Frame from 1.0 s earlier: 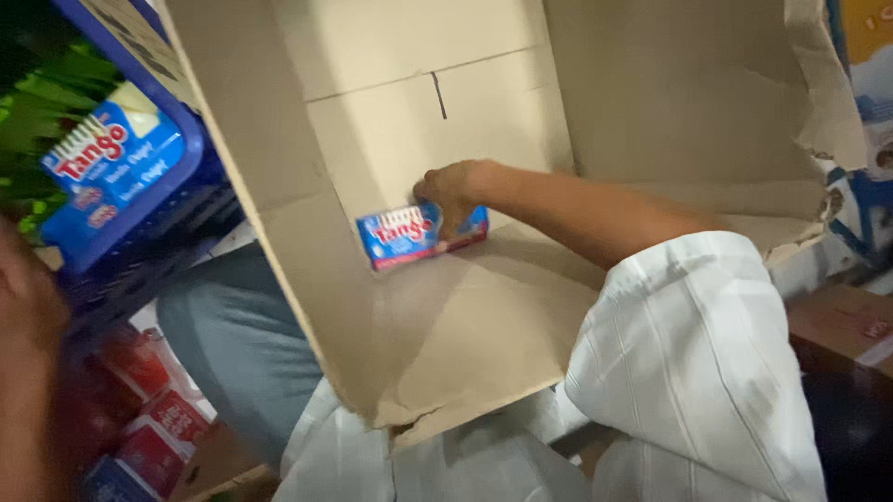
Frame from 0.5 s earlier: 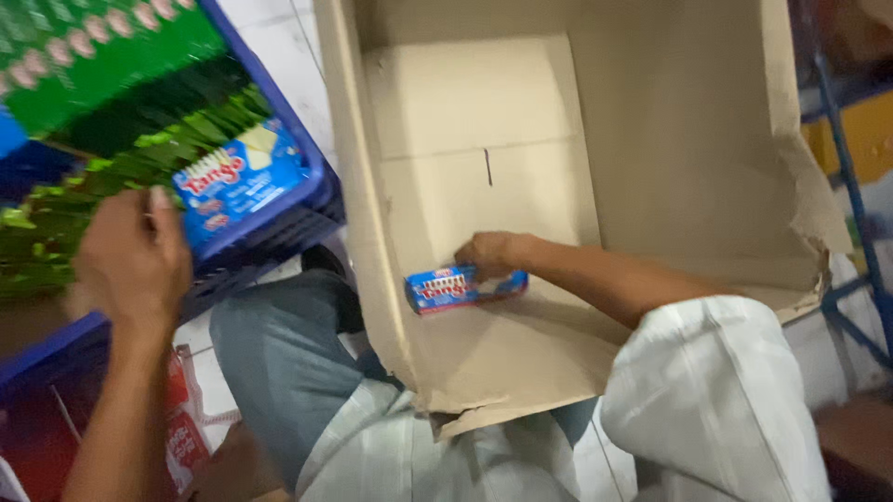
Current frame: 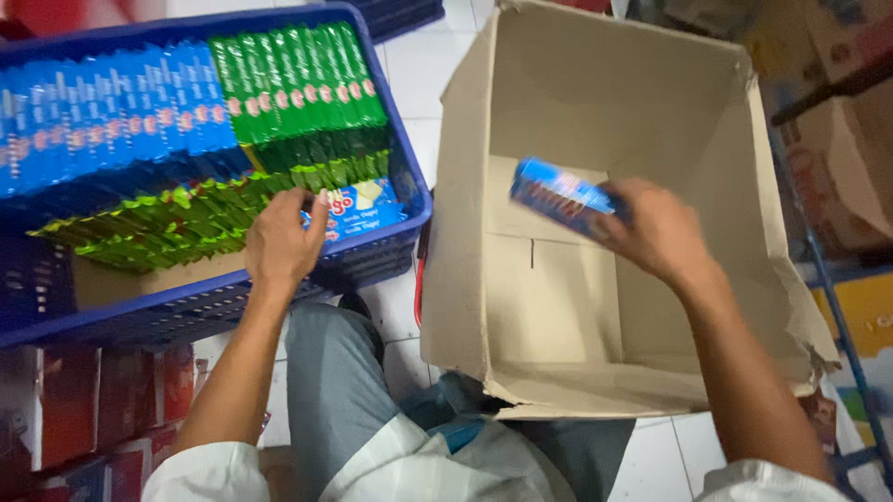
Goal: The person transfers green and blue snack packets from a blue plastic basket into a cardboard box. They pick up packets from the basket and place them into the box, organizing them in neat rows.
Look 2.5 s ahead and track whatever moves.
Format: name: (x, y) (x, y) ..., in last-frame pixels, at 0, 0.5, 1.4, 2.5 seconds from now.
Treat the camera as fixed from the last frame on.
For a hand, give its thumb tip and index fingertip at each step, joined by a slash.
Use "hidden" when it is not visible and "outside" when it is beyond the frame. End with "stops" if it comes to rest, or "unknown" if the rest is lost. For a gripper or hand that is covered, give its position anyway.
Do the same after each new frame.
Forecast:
blue Tango wafer packet: (567, 198) (372, 176) (247, 224) (348, 203)
left hand: (324, 197)/(312, 208) (266, 183)/(286, 171) (219, 214)/(216, 224) (343, 210)/(331, 209)
right hand: (598, 216)/(602, 195) (385, 173)/(376, 131) (336, 149)/(331, 112) (356, 118)/(366, 97)

